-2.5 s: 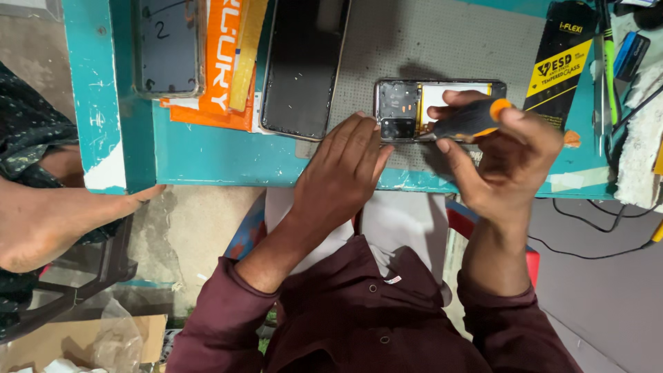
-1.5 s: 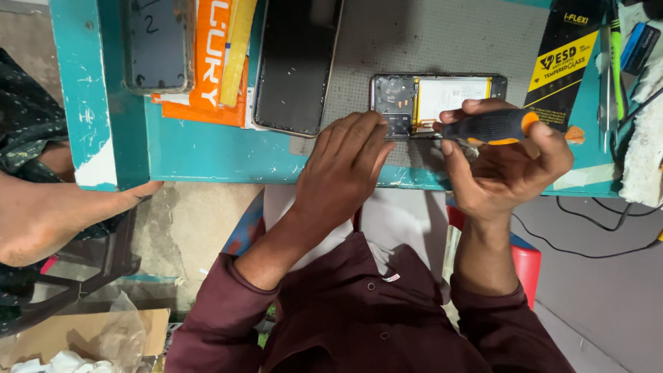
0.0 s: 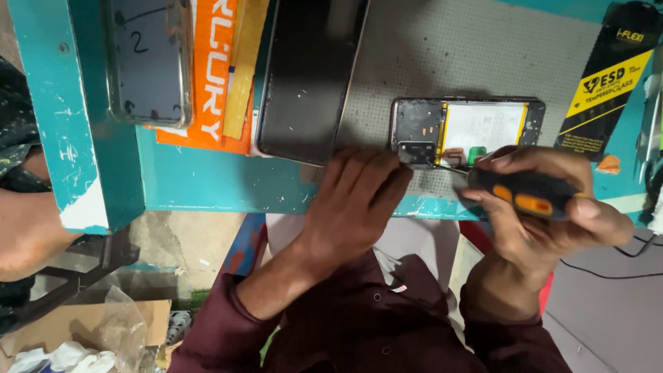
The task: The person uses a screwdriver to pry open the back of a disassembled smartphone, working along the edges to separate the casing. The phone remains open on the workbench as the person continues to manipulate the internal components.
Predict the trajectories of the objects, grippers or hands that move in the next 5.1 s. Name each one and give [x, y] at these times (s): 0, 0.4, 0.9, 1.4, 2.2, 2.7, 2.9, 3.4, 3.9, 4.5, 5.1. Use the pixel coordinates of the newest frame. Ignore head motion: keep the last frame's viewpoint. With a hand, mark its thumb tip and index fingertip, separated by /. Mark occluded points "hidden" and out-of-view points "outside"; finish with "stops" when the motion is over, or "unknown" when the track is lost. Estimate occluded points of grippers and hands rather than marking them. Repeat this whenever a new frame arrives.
black and orange screwdriver: [515, 191] [513, 201] [508, 198] [522, 186] [537, 196] [526, 196] [508, 199] [504, 211] [505, 194] [485, 249] [450, 268]
left hand: [396, 197]/[404, 170] [392, 192]/[404, 168] [398, 201]/[403, 170] [393, 194]/[397, 172] [417, 193]/[410, 168] [317, 144]/[312, 129] [310, 139]/[312, 118] [365, 191]/[371, 159] [392, 201]/[393, 170] [386, 199]/[393, 169] [385, 200]/[393, 170]
right hand: [476, 193]/[568, 197] [473, 205]/[556, 206] [467, 198]/[564, 207] [474, 184]/[586, 194] [479, 193]/[632, 209] [469, 187]/[623, 216] [458, 180]/[594, 222] [456, 195]/[586, 237] [458, 183]/[563, 187] [528, 284]/[464, 217] [416, 237]/[438, 239]

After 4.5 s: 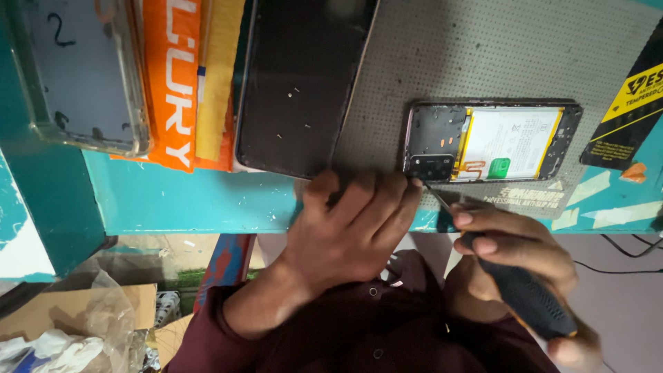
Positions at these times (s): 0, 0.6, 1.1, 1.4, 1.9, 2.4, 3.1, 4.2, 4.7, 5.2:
black and orange screwdriver: [511, 280] [471, 305] [519, 289] [538, 262] [553, 136] [559, 150] [554, 140] [464, 299] [456, 303] [498, 307]
right hand: [561, 329]/[489, 238] [432, 261]/[461, 270] [593, 332]/[509, 255] [632, 319]/[518, 226] [494, 164]/[649, 89] [501, 162]/[649, 102] [505, 156]/[641, 105] [425, 255]/[459, 263] outside/[455, 267] [525, 355]/[510, 266]

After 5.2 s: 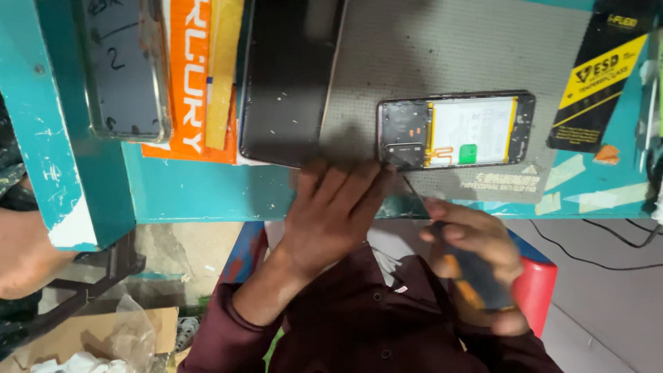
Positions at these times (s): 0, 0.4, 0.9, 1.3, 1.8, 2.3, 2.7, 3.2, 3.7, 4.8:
black and orange screwdriver: [466, 264] outside [637, 158] [613, 158] [607, 141] [640, 132] [618, 131] [613, 129] [636, 129] [632, 133]
opened smartphone with exposed battery: [455, 131] [440, 129] [410, 140] [409, 138] [410, 138] [412, 136] [411, 136] [414, 134] [413, 134] [407, 134]
left hand: [370, 201]/[385, 169] [458, 192]/[469, 117] [434, 191]/[445, 115] [431, 192]/[440, 117] stops
right hand: [493, 302]/[472, 228] [612, 149]/outside [568, 144]/outside [549, 143]/outside [531, 144]/outside [557, 142]/outside [537, 142]/outside [562, 149]/outside [546, 148]/outside [564, 148]/outside

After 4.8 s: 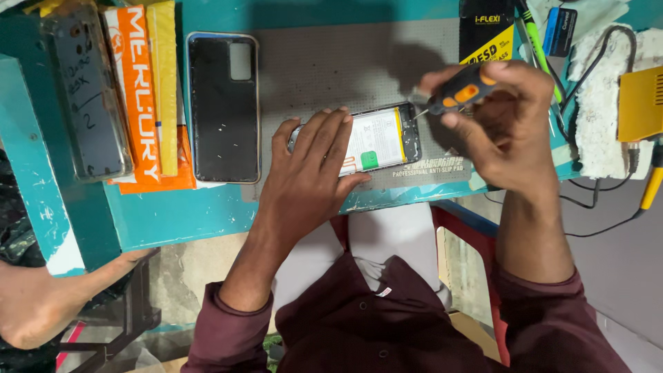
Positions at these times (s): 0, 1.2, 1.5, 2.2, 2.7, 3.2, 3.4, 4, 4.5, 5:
black and orange screwdriver: [457, 94] [461, 87] [458, 84] [453, 83] [457, 103] [513, 84] [500, 86] [468, 95] [460, 101] [465, 94]
opened smartphone with exposed battery: [354, 142] [357, 140] [354, 138] [353, 144] [354, 145] [354, 132] [357, 129] [356, 127] [354, 131] [358, 134]
right hand: [434, 119]/[482, 69] [431, 117]/[486, 64] [418, 116]/[484, 58] [431, 109]/[485, 53] [435, 134]/[489, 73] [465, 102]/[586, 58] [446, 104]/[554, 67] [424, 116]/[501, 70] [428, 120]/[480, 85] [448, 116]/[491, 70]

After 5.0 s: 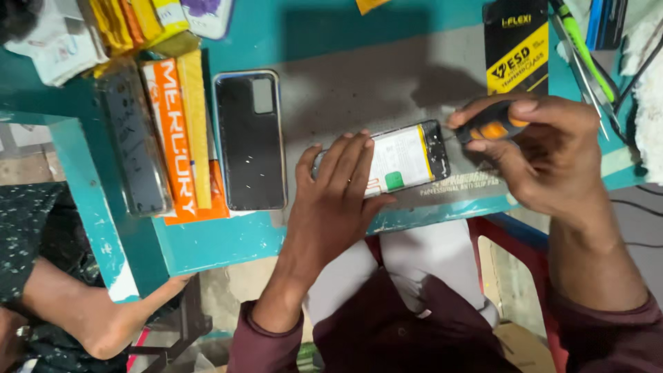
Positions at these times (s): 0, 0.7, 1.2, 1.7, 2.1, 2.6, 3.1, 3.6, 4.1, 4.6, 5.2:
black and orange screwdriver: [489, 124] [484, 125] [489, 122] [486, 130] [489, 128] [484, 126] [487, 129] [492, 126] [485, 120] [481, 123] [507, 131]
right hand: [473, 144]/[515, 102] [466, 152]/[503, 113] [449, 145]/[515, 98] [462, 155]/[510, 111] [451, 157]/[508, 110] [465, 152]/[505, 106] [447, 149]/[507, 106] [462, 151]/[513, 109] [456, 142]/[503, 97] [443, 159]/[503, 105] [457, 153]/[555, 113]

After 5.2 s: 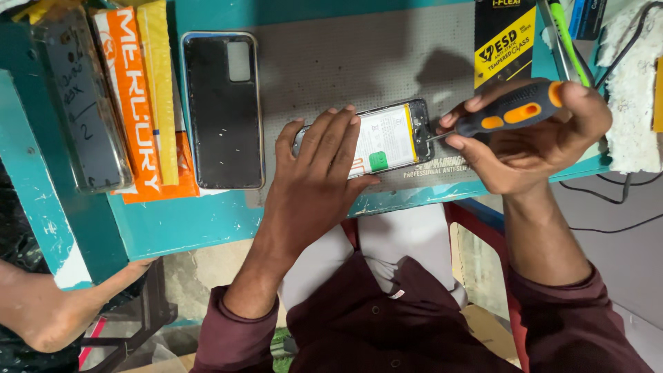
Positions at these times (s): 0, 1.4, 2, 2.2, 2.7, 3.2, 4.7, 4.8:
black and orange screwdriver: [502, 112] [469, 135] [468, 127] [461, 124] [463, 132] [464, 115] stops
right hand: [447, 135]/[560, 91] [425, 155]/[489, 130] [434, 155]/[488, 118] [436, 147]/[484, 108] [440, 154]/[478, 116] [434, 140]/[489, 92] [427, 153]/[488, 96] [428, 141]/[486, 85]

